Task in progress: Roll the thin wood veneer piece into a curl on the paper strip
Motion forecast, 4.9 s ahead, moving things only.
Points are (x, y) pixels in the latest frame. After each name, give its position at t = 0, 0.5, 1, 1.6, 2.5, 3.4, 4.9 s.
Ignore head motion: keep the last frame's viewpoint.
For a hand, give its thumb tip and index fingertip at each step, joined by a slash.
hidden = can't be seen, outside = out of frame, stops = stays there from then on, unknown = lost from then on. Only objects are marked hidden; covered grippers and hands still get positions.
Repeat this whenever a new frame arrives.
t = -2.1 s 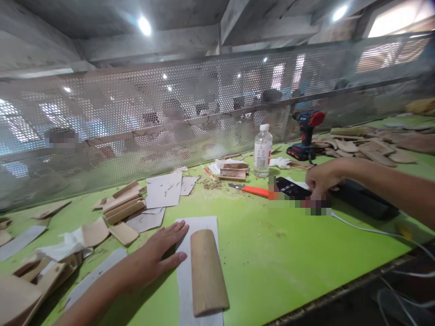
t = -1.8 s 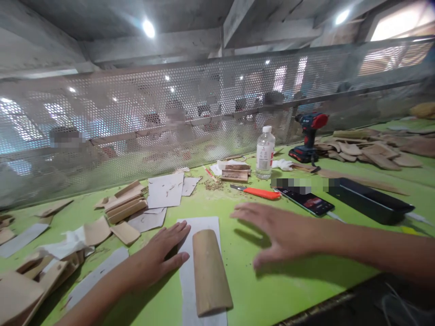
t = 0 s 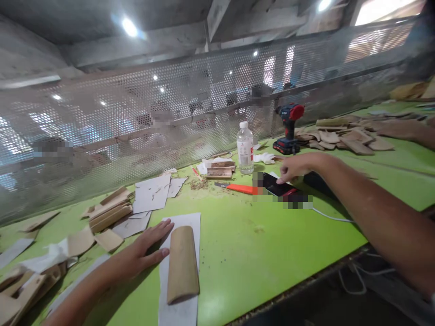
curved wood veneer piece: (182, 264) (182, 264) (182, 264) (182, 264) (182, 264) (182, 263) (193, 254)
right hand: (279, 182)/(278, 179) (262, 174)/(263, 171) (270, 175)/(270, 171) (279, 183)/(279, 181) unknown

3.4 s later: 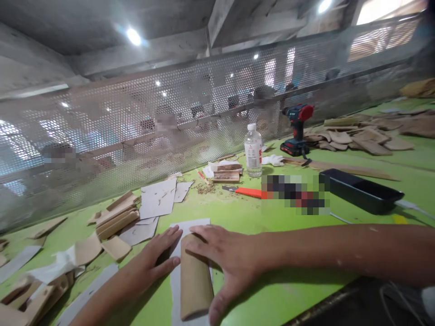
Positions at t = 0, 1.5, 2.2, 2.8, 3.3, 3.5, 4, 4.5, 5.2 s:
curved wood veneer piece: (195, 274) (208, 264) (212, 271) (211, 251) (215, 284) (217, 285) (216, 264) (214, 251) (217, 281)
right hand: outside/(183, 246) (215, 307)/(191, 260) (224, 316)/(196, 271) (218, 309)/(193, 265) (226, 325)/(194, 282) (223, 319)/(193, 273) (218, 302)/(195, 266) (222, 313)/(197, 268) (226, 321)/(197, 282)

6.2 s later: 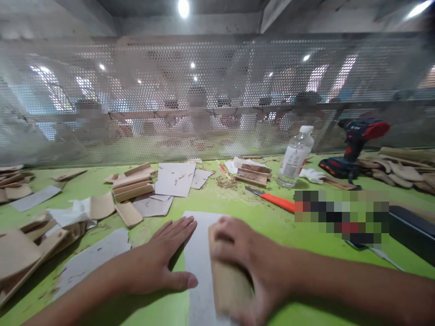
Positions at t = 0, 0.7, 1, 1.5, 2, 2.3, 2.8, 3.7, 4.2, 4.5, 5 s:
curved wood veneer piece: (229, 269) (226, 266) (226, 273) (223, 286) (229, 246) (229, 249) (229, 254) (229, 254) (223, 253) (223, 249) (225, 247)
right hand: (237, 317)/(216, 264) (237, 320)/(213, 265) outside/(213, 272) outside/(209, 269) (235, 313)/(212, 257) (236, 316)/(215, 261) outside/(211, 265) (231, 316)/(212, 259) outside/(204, 263) outside/(204, 259) (229, 320)/(206, 263)

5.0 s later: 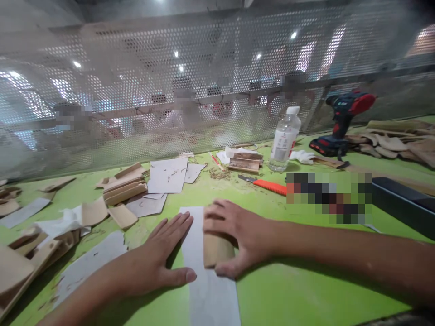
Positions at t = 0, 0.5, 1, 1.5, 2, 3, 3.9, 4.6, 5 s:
curved wood veneer piece: (218, 239) (219, 243) (217, 261) (216, 282) (215, 264) (215, 240) (217, 241) (220, 277) (217, 252)
right hand: (224, 307)/(201, 256) (223, 302)/(201, 249) (229, 314)/(200, 259) (232, 322)/(197, 264) (226, 301)/(197, 247) (224, 309)/(198, 249) (222, 305)/(199, 245) (234, 322)/(200, 273) (224, 304)/(202, 252)

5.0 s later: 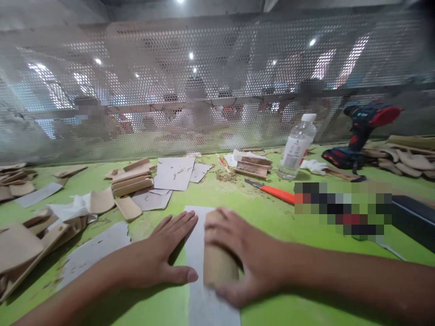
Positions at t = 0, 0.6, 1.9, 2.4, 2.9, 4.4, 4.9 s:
curved wood veneer piece: (220, 253) (215, 281) (230, 193) (235, 189) (232, 191) (223, 233) (223, 231)
white paper strip: (205, 264) (205, 264) (224, 288) (172, 218) (174, 188) (207, 260) (207, 256)
left hand: (199, 281)/(198, 218) (197, 282)/(196, 219) outside/(239, 311) (160, 234)/(167, 212) (157, 200)/(159, 180) (205, 224)/(213, 213) (202, 224)/(211, 212)
right hand: (224, 306)/(205, 251) (230, 322)/(198, 262) (226, 209)/(231, 176) (231, 201)/(236, 171) (228, 203)/(233, 172) (228, 280)/(209, 213) (224, 273)/(213, 209)

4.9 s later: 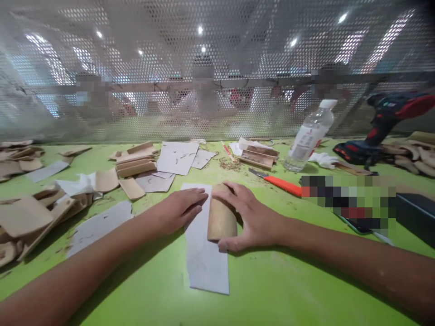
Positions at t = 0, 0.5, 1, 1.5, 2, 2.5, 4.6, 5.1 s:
curved wood veneer piece: (222, 215) (226, 198) (229, 203) (226, 214) (231, 202) (228, 220) (221, 235) (230, 207)
white paper strip: (205, 235) (206, 236) (206, 235) (200, 244) (204, 243) (202, 246) hidden (204, 245)
left hand: (202, 207)/(211, 197) (202, 208)/(211, 197) (203, 208)/(210, 198) (205, 212)/(214, 205) (207, 212)/(216, 206) (208, 215)/(218, 211) unknown
right hand: (220, 251)/(213, 193) (222, 238)/(224, 180) (223, 238)/(214, 206) (222, 242)/(212, 209) (220, 235)/(214, 205) (221, 247)/(212, 215) (220, 266)/(209, 215) (218, 232)/(217, 202)

